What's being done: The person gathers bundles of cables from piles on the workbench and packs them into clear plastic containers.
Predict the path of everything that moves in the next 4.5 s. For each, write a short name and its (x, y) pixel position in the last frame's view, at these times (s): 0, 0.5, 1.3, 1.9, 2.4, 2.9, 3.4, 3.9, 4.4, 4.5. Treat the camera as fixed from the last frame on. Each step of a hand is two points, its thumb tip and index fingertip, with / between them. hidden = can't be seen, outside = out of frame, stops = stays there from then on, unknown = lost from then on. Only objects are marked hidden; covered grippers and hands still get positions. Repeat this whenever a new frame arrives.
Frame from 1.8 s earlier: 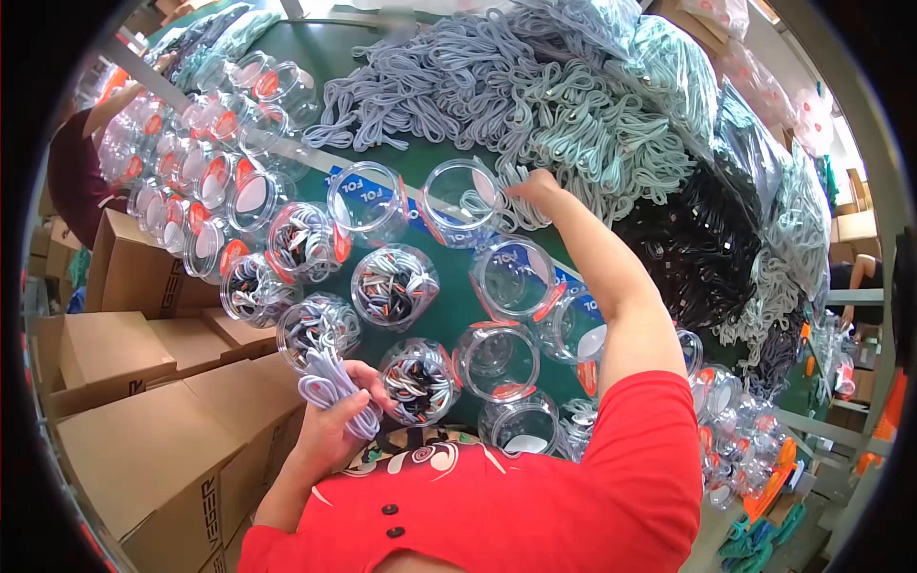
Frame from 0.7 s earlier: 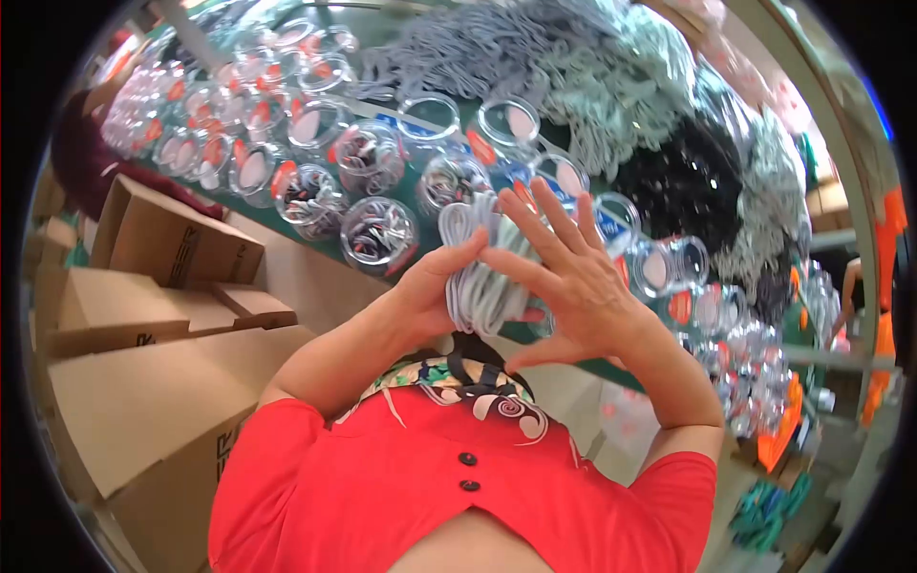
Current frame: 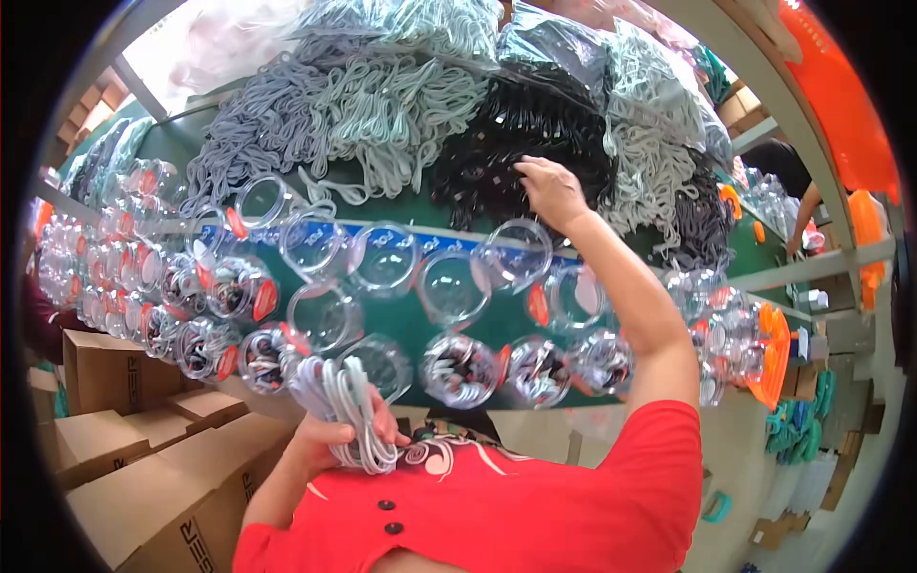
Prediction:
bundle of lavender, mint, black, white and gray cables: (348, 411) (383, 382) (390, 262) (383, 320) (449, 372) (545, 381) (587, 367) (585, 372) (581, 383) (586, 378)
left hand: (349, 436)/(377, 397) (390, 399)/(401, 362) (404, 251)/(425, 230) (414, 339)/(398, 310) (487, 395)/(478, 358) (572, 403)/(540, 370) (611, 384)/(579, 356) (613, 386)/(576, 363) (609, 396)/(575, 374) (613, 392)/(576, 360)
right hand: (524, 181)/(517, 166) (548, 156)/(544, 153) (498, 227)/(477, 218) (424, 357)/(425, 302) (536, 410)/(491, 344) (648, 181)/(641, 172) (626, 183)/(625, 172) (624, 152)/(624, 146) (651, 154)/(649, 147) (670, 158)/(669, 150)

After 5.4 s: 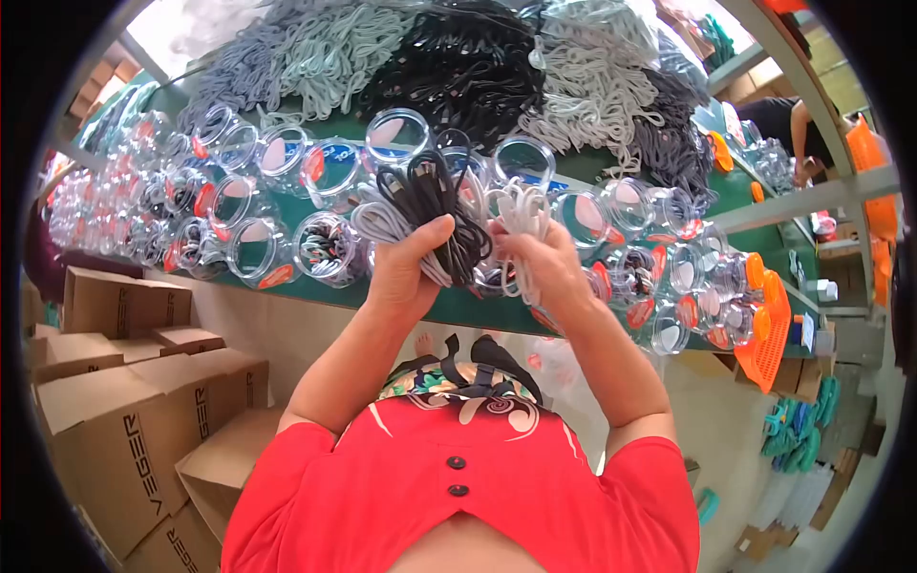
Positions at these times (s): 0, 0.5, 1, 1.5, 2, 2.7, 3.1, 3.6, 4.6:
bundle of lavender, mint, black, white and gray cables: (421, 215) (583, 212) (633, 156) (582, 176) (554, 220) (570, 213) (617, 218) (623, 234) (584, 231)
left hand: (450, 224)/(449, 189) (604, 249)/(587, 200) (650, 177)/(629, 154) (593, 188)/(589, 173) (572, 227)/(574, 217) (593, 219)/(595, 217) (613, 238)/(591, 208) (633, 247)/(625, 245) (600, 243)/(582, 233)
right hand: (500, 233)/(493, 218) (614, 194)/(610, 185) (652, 160)/(650, 127) (600, 235)/(590, 242) (572, 244)/(563, 245) (582, 220)/(580, 216) (647, 198)/(644, 193) (672, 153)/(664, 151) (643, 142)/(662, 142)

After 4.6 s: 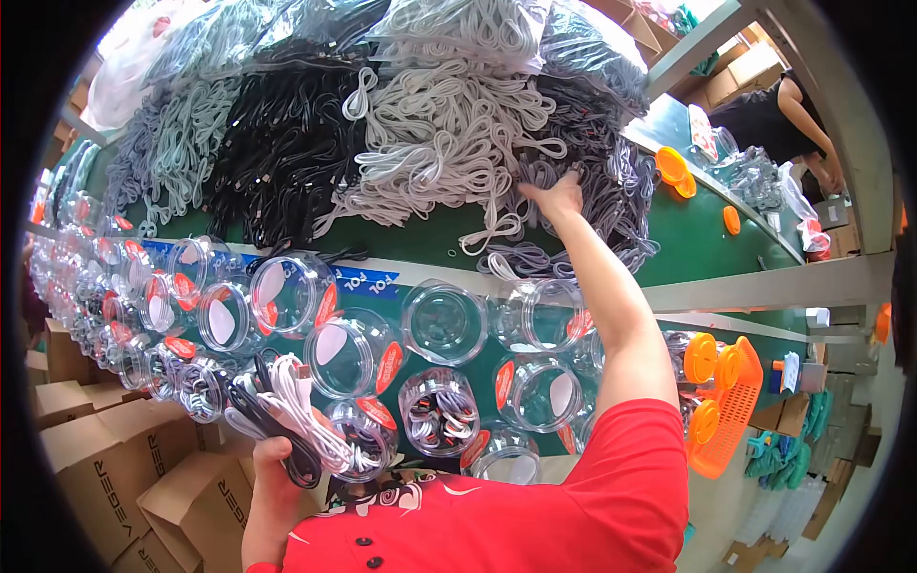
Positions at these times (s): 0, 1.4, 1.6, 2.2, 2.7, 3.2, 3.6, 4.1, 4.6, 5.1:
bundle of lavender, mint, black, white and gray cables: (287, 415) (287, 495) (300, 506) (487, 452) (540, 440) (509, 475) (500, 467) (491, 459) (500, 449) (503, 451)
left hand: (282, 445)/(309, 403) (276, 559)/(299, 511) (300, 570)/(319, 515) (497, 523)/(513, 488) (539, 484)/(546, 461) (495, 495)/(518, 481) (485, 514)/(514, 484) (499, 509)/(522, 490) (459, 496)/(486, 491) (451, 499)/(477, 493)
right hand: (528, 187)/(565, 180) (276, 544)/(273, 492) (300, 563)/(300, 501) (505, 531)/(558, 483) (491, 530)/(531, 485) (495, 550)/(599, 496) (493, 505)/(522, 493) (501, 502)/(522, 484) (476, 502)/(505, 490) (486, 506)/(494, 487)

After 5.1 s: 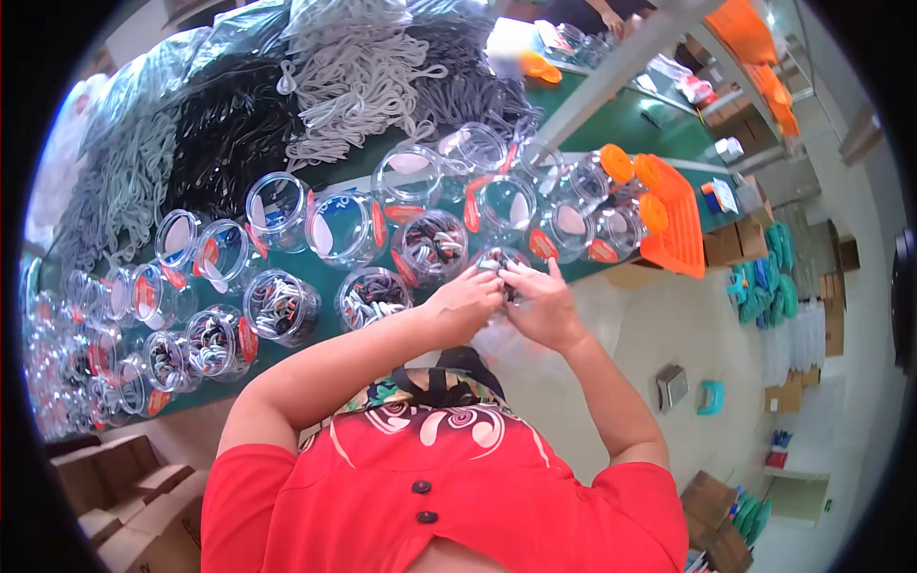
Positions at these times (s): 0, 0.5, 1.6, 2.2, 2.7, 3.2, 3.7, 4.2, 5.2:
bundle of gray, white, black and mint cables: hidden hidden (491, 53) (447, 141) (313, 245) (328, 265) (412, 239) (537, 161) (374, 325)
left hand: (480, 320)/(497, 300) (456, 238)/(461, 210) (414, 236)/(413, 224) (481, 149)/(430, 86) (259, 236)/(286, 208) (224, 347)/(243, 295) (350, 287)/(341, 275) (472, 114)/(462, 111) (394, 341)/(398, 300)
right hand: (511, 303)/(506, 272) (503, 102)/(496, 95) (476, 65)/(491, 49) (442, 101)/(420, 100) (376, 234)/(370, 173) (337, 282)/(321, 273) (418, 244)/(407, 267) (535, 178)/(526, 169) (376, 311)/(324, 280)

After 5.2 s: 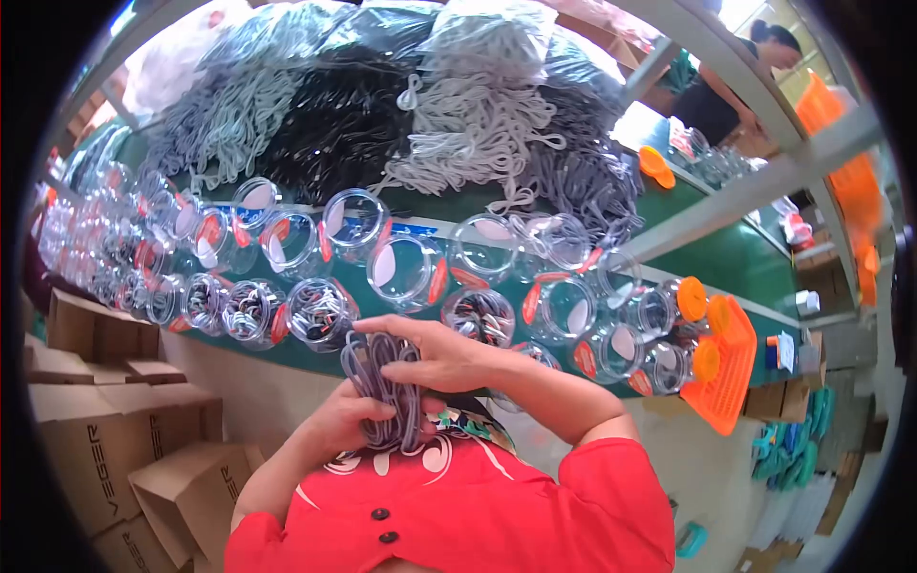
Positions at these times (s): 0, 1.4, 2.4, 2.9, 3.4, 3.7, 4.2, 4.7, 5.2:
bundle of gray, white, black and mint cables: (384, 387) (340, 332) (323, 214) (273, 249) (206, 313) (198, 330) (199, 324) (207, 314) (203, 299)
left hand: (394, 409)/(417, 372) (354, 355)/(366, 327) (359, 213)/(349, 204) (312, 252)/(304, 232) (213, 326)/(226, 306) (192, 331)/(206, 319) (196, 326)/(210, 316) (202, 334)/(223, 321) (202, 309)/(228, 298)
right hand: (391, 376)/(358, 327) (448, 128)/(460, 114) (366, 201)/(373, 172) (344, 209)/(354, 192) (233, 292)/(234, 285) (202, 304)/(211, 292) (199, 296)/(201, 278) (236, 206)/(240, 198) (347, 125)/(335, 120)

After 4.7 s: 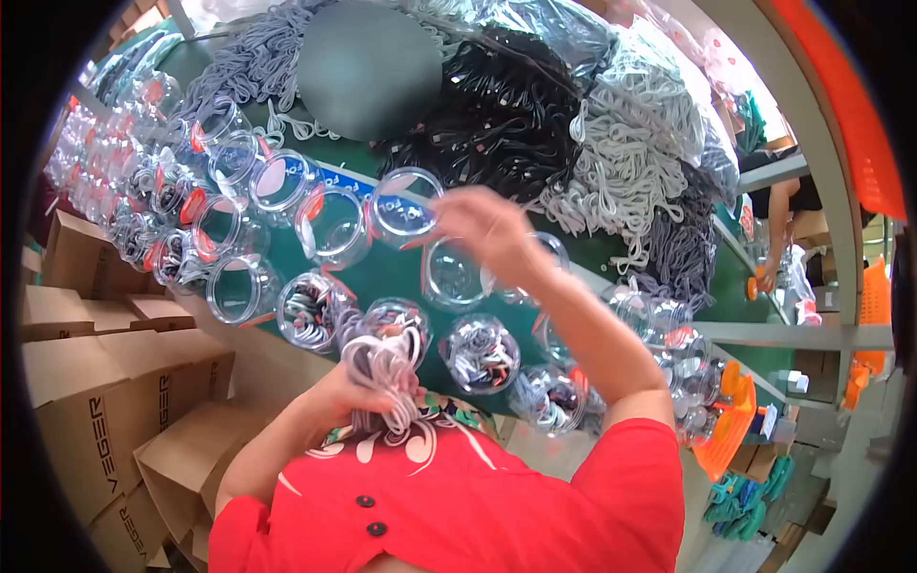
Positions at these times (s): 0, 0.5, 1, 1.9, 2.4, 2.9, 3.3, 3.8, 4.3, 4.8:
bundle of gray, white, black and mint cables: (381, 372) (363, 345) (348, 288) (150, 307) (127, 288) (138, 247) (139, 242) (137, 232) (142, 181) (118, 195)
left hand: (387, 409)/(403, 382) (382, 371)/(400, 346) (373, 317)/(372, 258) (154, 352)/(165, 287) (128, 316)/(147, 288) (137, 264)/(157, 248) (139, 258)/(157, 242) (135, 244)/(157, 227) (129, 189)/(148, 165) (108, 215)/(127, 187)
right hand: (442, 233)/(438, 216) (525, 138)/(515, 127) (496, 137)/(494, 142) (153, 330)/(168, 260) (342, 72)/(333, 64) (350, 65)/(340, 63) (340, 53)/(333, 51) (330, 46)/(333, 45) (162, 147)/(173, 148) (129, 187)/(131, 186)

